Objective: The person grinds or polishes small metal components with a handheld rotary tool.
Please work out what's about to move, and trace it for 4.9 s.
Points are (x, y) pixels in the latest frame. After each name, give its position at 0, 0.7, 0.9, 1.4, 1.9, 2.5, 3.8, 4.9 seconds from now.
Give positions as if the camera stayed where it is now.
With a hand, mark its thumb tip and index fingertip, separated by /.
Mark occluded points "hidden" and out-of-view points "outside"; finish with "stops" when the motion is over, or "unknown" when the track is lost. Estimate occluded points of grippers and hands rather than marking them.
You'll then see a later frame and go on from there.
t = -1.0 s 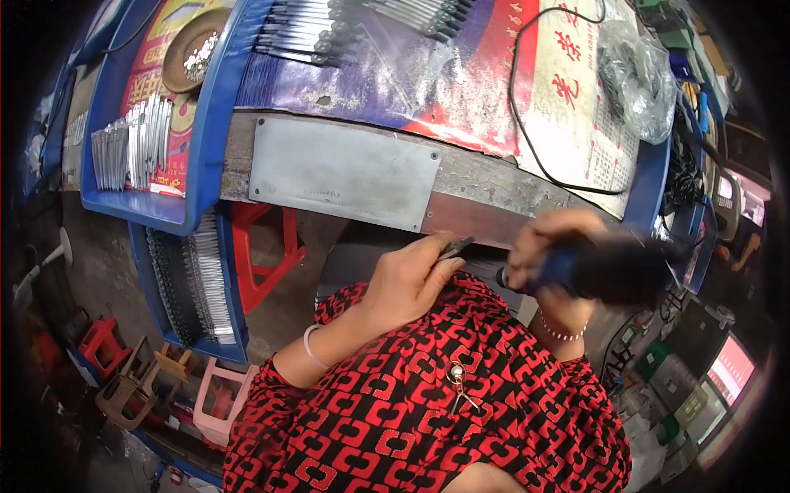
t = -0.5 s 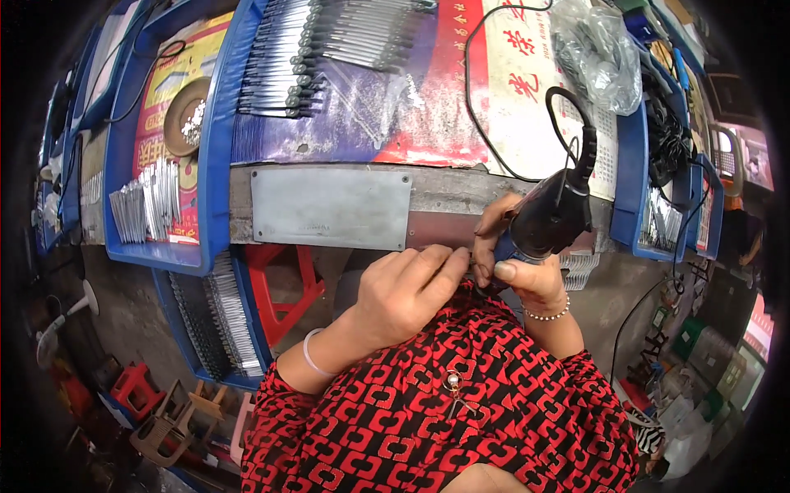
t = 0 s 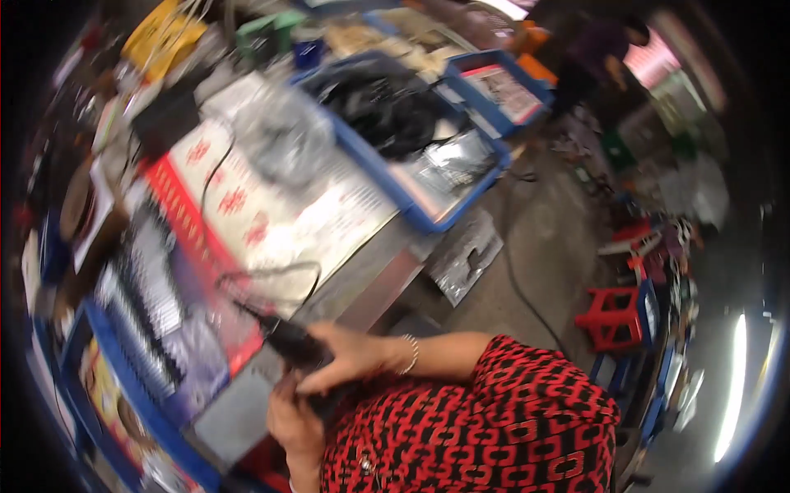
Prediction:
black and blue corded rotary tool: (302, 352) (323, 350) (356, 314) (349, 315) (332, 322) (301, 313) (307, 318) (304, 321)
small metal drawing compass with dark head: hidden hidden hidden (340, 373) (327, 375) (300, 384) (320, 384) (274, 389)
left hand: (301, 392)/(294, 379) (322, 392)/(324, 383) (339, 367)/(346, 364) (338, 379)/(343, 371) (333, 385)/(317, 374) (301, 394)/(305, 381) (319, 396)/(320, 382) (277, 400)/(283, 384)
right hand: (303, 390)/(285, 365) (325, 387)/(310, 369) (352, 360)/(328, 331) (346, 359)/(324, 333) (337, 358)/(314, 338) (310, 331)/(303, 292) (334, 409)/(344, 407) (324, 323)/(295, 296)

